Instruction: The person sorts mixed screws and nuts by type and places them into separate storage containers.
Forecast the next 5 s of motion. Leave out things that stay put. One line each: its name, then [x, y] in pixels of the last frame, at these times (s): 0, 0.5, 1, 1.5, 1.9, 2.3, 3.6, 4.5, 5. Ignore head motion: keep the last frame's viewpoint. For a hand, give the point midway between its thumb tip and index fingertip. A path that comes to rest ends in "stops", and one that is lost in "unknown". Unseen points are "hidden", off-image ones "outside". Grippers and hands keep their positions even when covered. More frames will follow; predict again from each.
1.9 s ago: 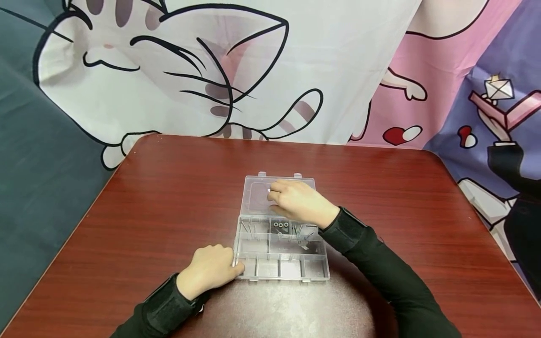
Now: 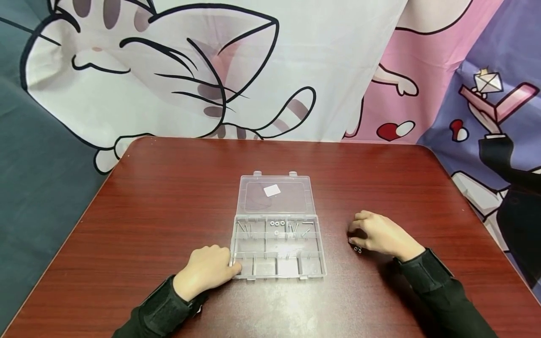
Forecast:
small silver nut: [350, 238] [349, 238] [350, 237] [350, 235] [335, 225] [319, 223] [284, 248] stops
right hand: [344, 238] [345, 240] [346, 239] [346, 236] [333, 225] [315, 224] [283, 236] [300, 223] [327, 218]

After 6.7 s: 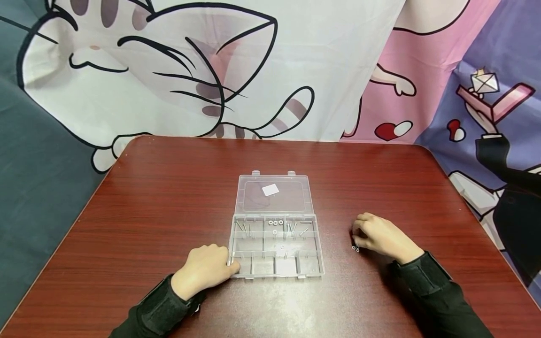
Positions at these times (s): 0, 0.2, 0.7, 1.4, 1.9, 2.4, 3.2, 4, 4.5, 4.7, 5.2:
small silver nut: [354, 237] [354, 237] [354, 234] [330, 217] [302, 219] [278, 231] [274, 244] stops
right hand: [350, 238] [350, 239] [351, 236] [327, 219] [299, 221] [274, 231] [270, 233] [305, 218] [334, 223] [340, 228] [347, 245]

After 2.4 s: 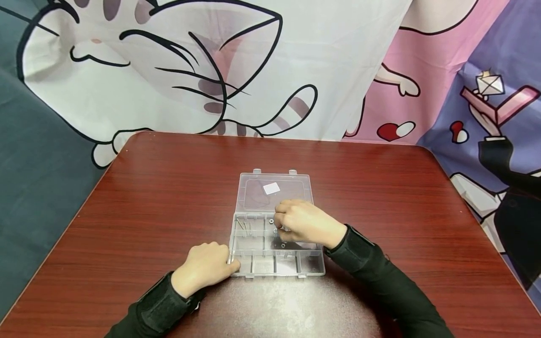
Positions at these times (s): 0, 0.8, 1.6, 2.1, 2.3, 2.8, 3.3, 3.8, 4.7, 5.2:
small silver nut: [279, 230] [275, 243] stops
small silver nut: [354, 247] [354, 247] [354, 247] [354, 247] [354, 247] [354, 247] [354, 247] [353, 246] [353, 240] [337, 227]
right hand: [276, 230] [271, 232] [307, 217] [336, 223] [341, 228] [348, 245] [349, 248] [350, 248] [350, 241] [335, 228]

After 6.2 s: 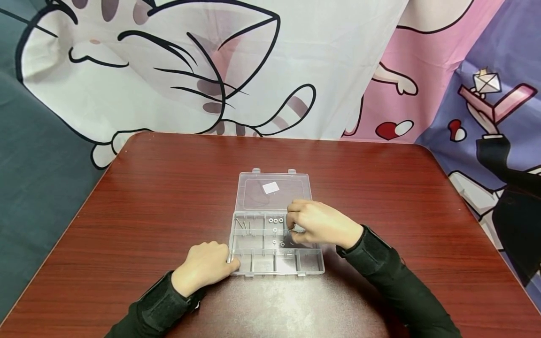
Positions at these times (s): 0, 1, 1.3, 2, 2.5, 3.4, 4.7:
small silver nut: [292, 231] [292, 247] stops
right hand: [287, 231] [292, 224] [312, 220] [348, 237] [353, 246] [354, 248] [357, 249]

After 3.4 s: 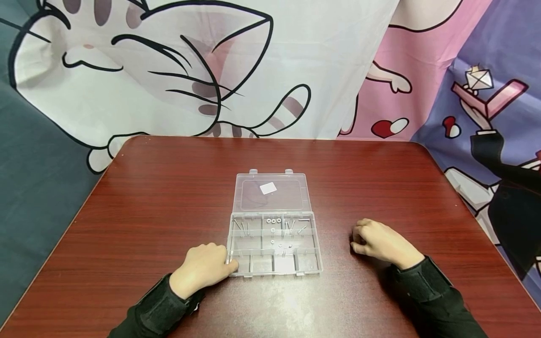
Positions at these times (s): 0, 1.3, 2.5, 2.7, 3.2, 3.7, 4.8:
small silver nut: [353, 243] [356, 245] [331, 222] [320, 221] [292, 224] [285, 231] [279, 242]
right hand: [352, 246] [355, 247] [330, 225] [319, 224] [289, 227] [280, 232] [302, 220]

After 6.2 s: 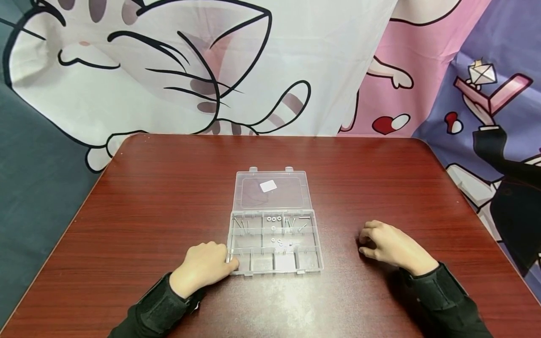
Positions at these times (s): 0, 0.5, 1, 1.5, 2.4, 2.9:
small silver nut: [361, 249] [361, 246] [361, 246] [350, 233] [294, 229] [284, 231]
right hand: [356, 248] [356, 248] [357, 248] [347, 234] [290, 232] [280, 233]

